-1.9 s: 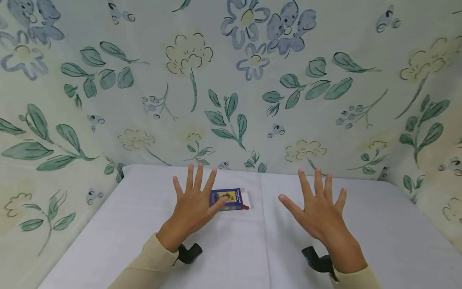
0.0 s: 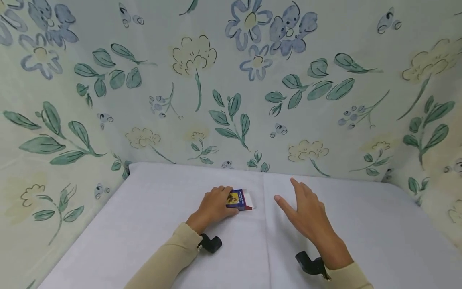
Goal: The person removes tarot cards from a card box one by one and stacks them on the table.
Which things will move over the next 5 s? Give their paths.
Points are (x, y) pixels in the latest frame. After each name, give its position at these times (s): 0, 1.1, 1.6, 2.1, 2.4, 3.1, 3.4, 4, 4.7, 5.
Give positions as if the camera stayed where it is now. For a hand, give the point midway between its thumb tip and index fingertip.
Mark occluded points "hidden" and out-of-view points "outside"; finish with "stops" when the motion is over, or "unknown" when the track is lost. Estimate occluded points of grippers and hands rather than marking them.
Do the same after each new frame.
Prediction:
blue tarot card box: (234, 199) (246, 212) (250, 213) stops
Sun tarot card with white horse: hidden hidden hidden hidden (263, 210) (263, 210) (264, 210) (266, 213) (272, 210) (274, 209)
left hand: (239, 201) (253, 214) (258, 214) (261, 217) stops
right hand: (289, 188) (271, 196) (270, 206) (270, 213) (269, 215) (269, 215) (269, 215) (273, 213) (285, 206) (288, 202)

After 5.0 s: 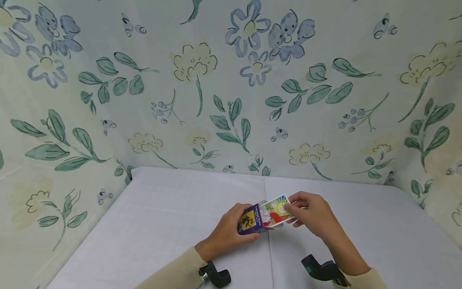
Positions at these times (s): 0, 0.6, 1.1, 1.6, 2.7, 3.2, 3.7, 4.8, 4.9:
Sun tarot card with white horse: (275, 212) (281, 209) (292, 210) (300, 209) (308, 214) (309, 219) (310, 222) (306, 227) (307, 227)
right hand: (289, 205) (300, 199) (306, 192) (310, 189) (320, 197) (319, 202) (319, 207) (317, 215) (316, 216)

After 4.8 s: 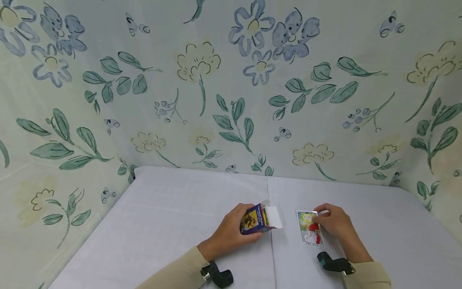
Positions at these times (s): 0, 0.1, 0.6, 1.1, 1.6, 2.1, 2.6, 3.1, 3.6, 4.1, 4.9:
right hand: (320, 216) (320, 217) (320, 217) (318, 212) (300, 197) (283, 200) (279, 206) (277, 210) (276, 214) (274, 217) (277, 214)

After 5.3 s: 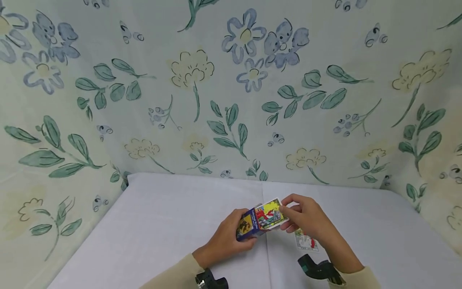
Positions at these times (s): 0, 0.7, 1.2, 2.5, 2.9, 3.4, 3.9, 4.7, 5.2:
yellow tarot card with red-robed figure: (270, 215) (284, 205) (290, 202) (306, 212) (308, 217) (308, 226) (307, 229) (306, 232) (306, 233)
right hand: (283, 208) (303, 198) (309, 196) (318, 197) (318, 202) (314, 212) (315, 216) (315, 220) (314, 221)

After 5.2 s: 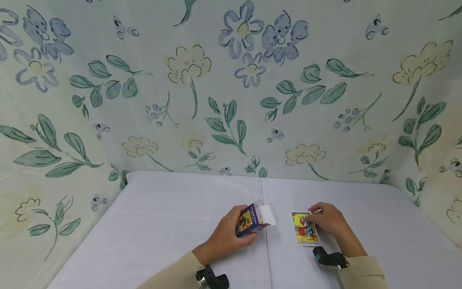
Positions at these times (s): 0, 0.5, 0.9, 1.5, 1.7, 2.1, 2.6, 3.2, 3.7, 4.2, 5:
yellow tarot card with red-robed figure: (305, 229) (303, 231) (304, 229) (301, 229) (300, 230) (299, 231) (298, 230) (295, 237) stops
right hand: (314, 217) (313, 218) (313, 218) (312, 217) (313, 218) (313, 218) (313, 215) (299, 204) (282, 208) (271, 212) (266, 219)

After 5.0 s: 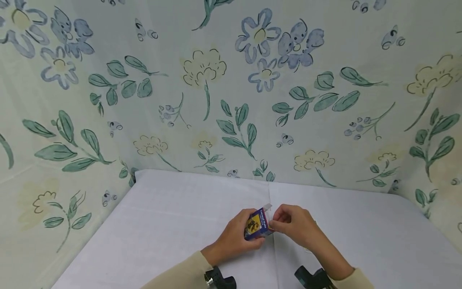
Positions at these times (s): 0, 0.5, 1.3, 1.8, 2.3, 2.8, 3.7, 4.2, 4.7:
white tarot card with yellow coins: hidden hidden (268, 217) (273, 217) (276, 216) (281, 212) (297, 209) (304, 213) (310, 216)
right hand: (276, 223) (276, 224) (277, 223) (283, 219) (289, 214) (299, 205) (315, 193) (318, 196) (322, 198)

